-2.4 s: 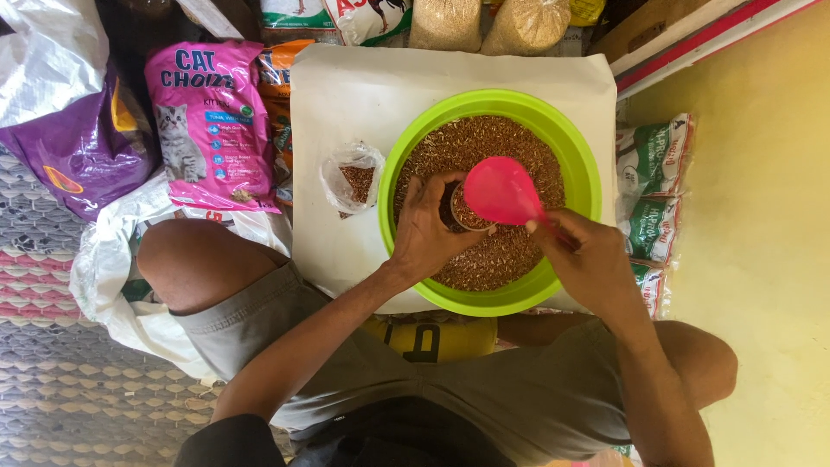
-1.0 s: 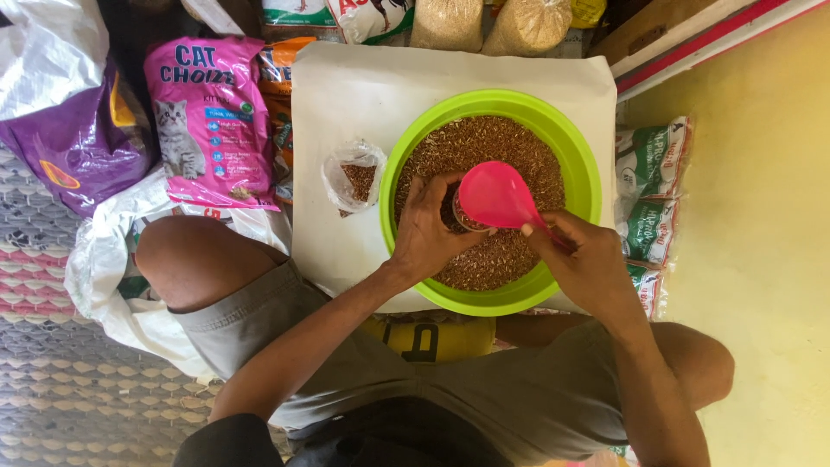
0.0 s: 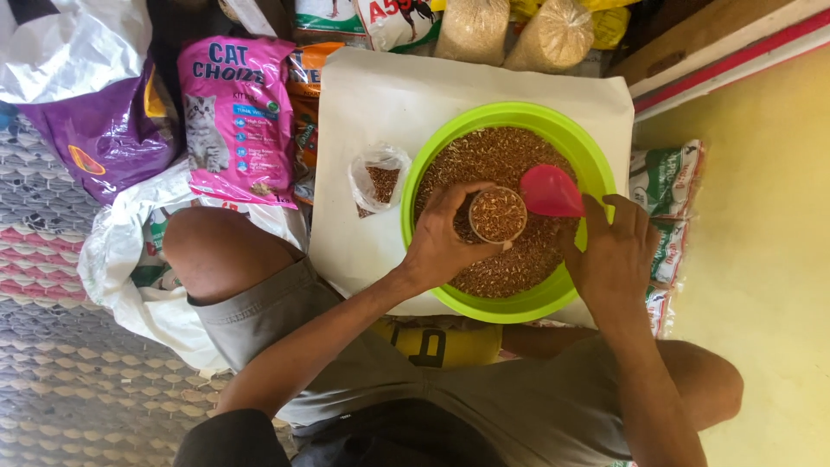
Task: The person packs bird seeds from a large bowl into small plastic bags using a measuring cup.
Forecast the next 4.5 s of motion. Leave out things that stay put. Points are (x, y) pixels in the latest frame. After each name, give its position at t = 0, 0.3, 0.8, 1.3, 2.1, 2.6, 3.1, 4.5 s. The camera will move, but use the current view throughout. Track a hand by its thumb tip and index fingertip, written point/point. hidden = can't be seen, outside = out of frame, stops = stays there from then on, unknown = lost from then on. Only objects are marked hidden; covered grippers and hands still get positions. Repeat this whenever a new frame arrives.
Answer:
clear plastic measuring cup: (497, 215) (492, 211) (502, 218) (496, 215) (405, 173) (398, 172) (393, 171) (392, 171)
left hand: (504, 246)/(490, 182) (496, 241)/(485, 182) (501, 245)/(489, 173) (459, 236)/(467, 164) (367, 150)/(371, 148) (364, 149)/(371, 147) stops
right hand: (567, 224)/(583, 196) (511, 260)/(517, 187) (491, 259)/(508, 190) (489, 253)/(500, 185) (409, 210)/(403, 145) (401, 210)/(396, 139) (391, 202)/(389, 133) (391, 204)/(383, 132)

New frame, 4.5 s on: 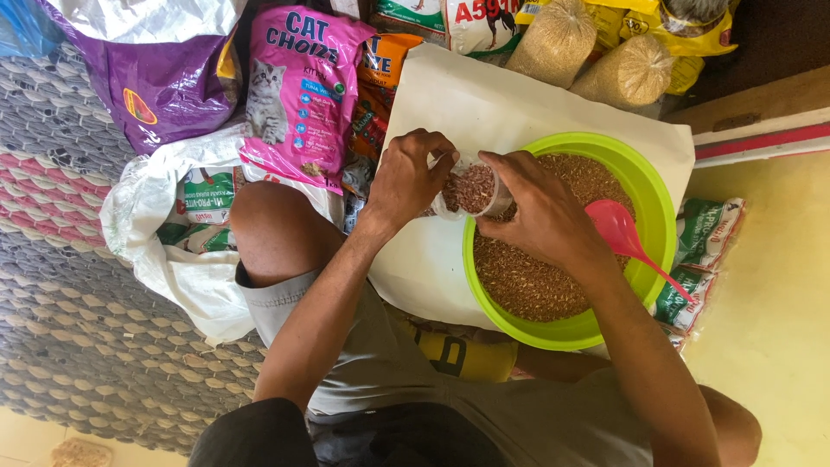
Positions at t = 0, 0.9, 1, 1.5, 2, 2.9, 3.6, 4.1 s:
right hand: (474, 223)/(483, 149) (471, 223)/(480, 146) (468, 223)/(480, 152) (466, 221)/(479, 149) (466, 221)/(475, 149) (471, 219)/(470, 148) (470, 217)/(460, 150) (485, 203)/(495, 130)

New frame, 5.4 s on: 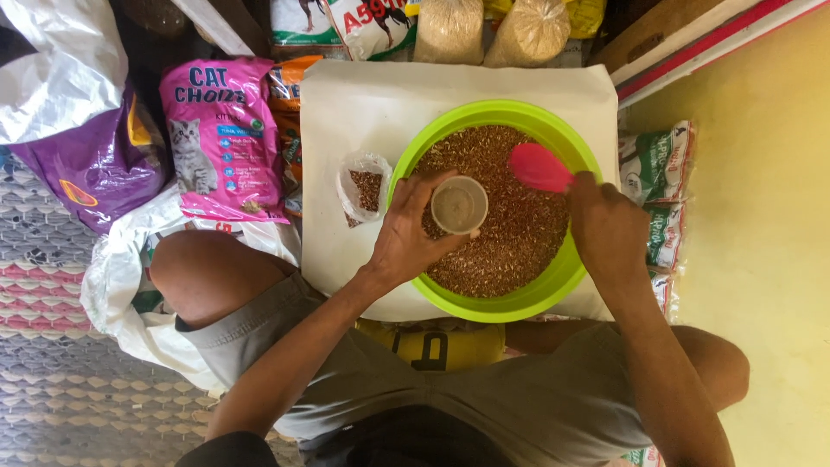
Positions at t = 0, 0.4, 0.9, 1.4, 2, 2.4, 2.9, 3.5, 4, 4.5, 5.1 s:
pink plastic scoop: (549, 171) (526, 189) (534, 191) (514, 196) (530, 189) (539, 187) (515, 199) (526, 202) (536, 191) (511, 204) (525, 199)
left hand: (471, 232)/(453, 173) (466, 228)/(454, 172) (476, 234)/(459, 177) stops
right hand: (574, 190)/(585, 194) (550, 202)/(548, 198) (565, 221)/(566, 205) (549, 215)/(546, 199) (555, 205)/(553, 201) (567, 209)/(563, 205) (544, 219)/(541, 205) (545, 216)/(545, 216) (561, 211)/(557, 206) (543, 224)/(540, 206) (548, 218)/(546, 212)

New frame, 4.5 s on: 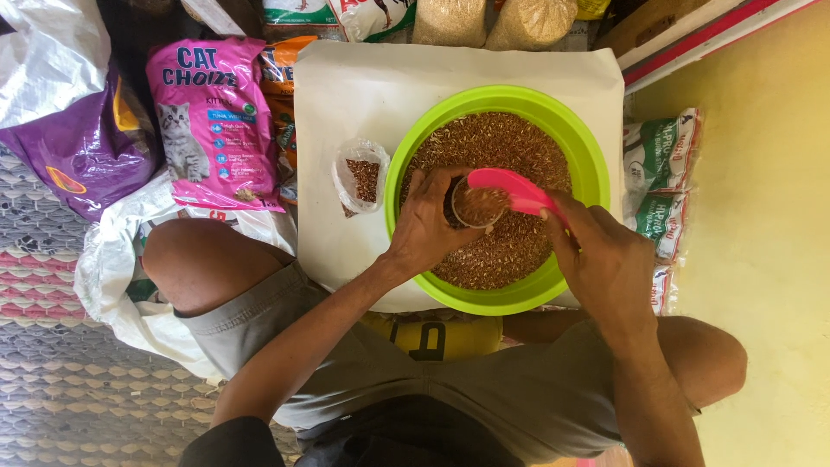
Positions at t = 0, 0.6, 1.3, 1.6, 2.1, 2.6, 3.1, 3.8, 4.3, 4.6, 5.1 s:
pink plastic scoop: (517, 193) (531, 189) (530, 183) (526, 192) (540, 184) (535, 182) (539, 186) (506, 199) (507, 201) (528, 187) (501, 199)
left hand: (484, 220)/(469, 175) (480, 225)/(465, 173) (492, 219)/(456, 142) (488, 225)/(475, 166) (488, 224)/(472, 172) (487, 230)/(473, 177) (485, 224)/(474, 174) (486, 228)/(475, 178) (489, 227)/(474, 172) (487, 230)/(477, 171) (491, 226)/(464, 148)
right hand: (550, 214)/(547, 196) (554, 209)/(553, 203) (558, 205)/(558, 185) (558, 213)/(553, 195) (569, 209)/(572, 193) (564, 208)/(564, 188) (568, 215)/(569, 202) (537, 223)/(531, 220) (541, 223)/(534, 224) (556, 213)/(548, 216) (535, 221)/(530, 224)

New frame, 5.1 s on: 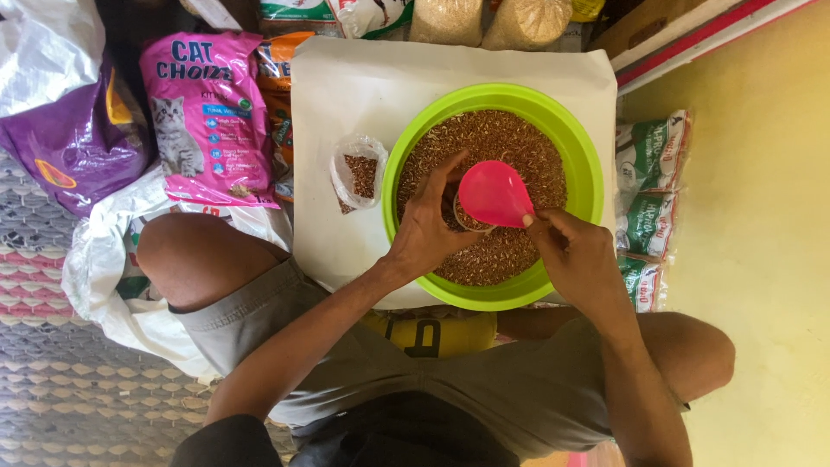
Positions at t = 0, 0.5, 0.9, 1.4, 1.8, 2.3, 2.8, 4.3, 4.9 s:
pink plastic scoop: (502, 198) (512, 191) (498, 202) (545, 180) (533, 171) stops
clear plastic measuring cup: (472, 211) (471, 206) (471, 210) (475, 199) (474, 200) (469, 203) (417, 170) (381, 160) (380, 159)
left hand: (490, 225)/(464, 147) (486, 227)/(464, 154) (487, 226)/(464, 156) (479, 227)/(467, 164) (479, 231)/(472, 168) (473, 238)/(461, 163) (360, 153)/(333, 122) (350, 146)/(352, 143) (349, 147)/(352, 143)
right hand: (534, 220)/(528, 223) (545, 217)/(535, 219) (531, 225)/(522, 226) (573, 202)/(573, 200) (509, 230)/(513, 172) (470, 245)/(472, 172) (420, 206)/(423, 137) (386, 190)/(371, 119) (385, 191)/(369, 119)

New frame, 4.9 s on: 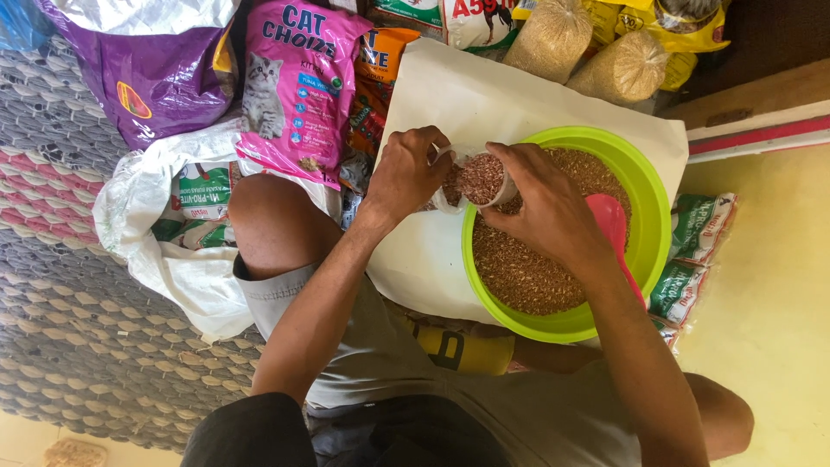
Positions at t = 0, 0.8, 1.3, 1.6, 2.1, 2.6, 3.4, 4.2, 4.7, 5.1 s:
clear plastic measuring cup: (488, 180) (483, 182) (484, 181) (482, 180) (483, 178) (479, 180) (475, 180) (471, 181) (474, 181) (556, 199)
right hand: (482, 211)/(490, 140) (477, 213)/(483, 144) (476, 209)/(485, 144) (475, 209)/(485, 142) (477, 207)/(486, 142) (474, 208)/(479, 142) (472, 208)/(478, 145) (471, 204)/(463, 145) (478, 199)/(466, 136) (547, 222)/(578, 172)

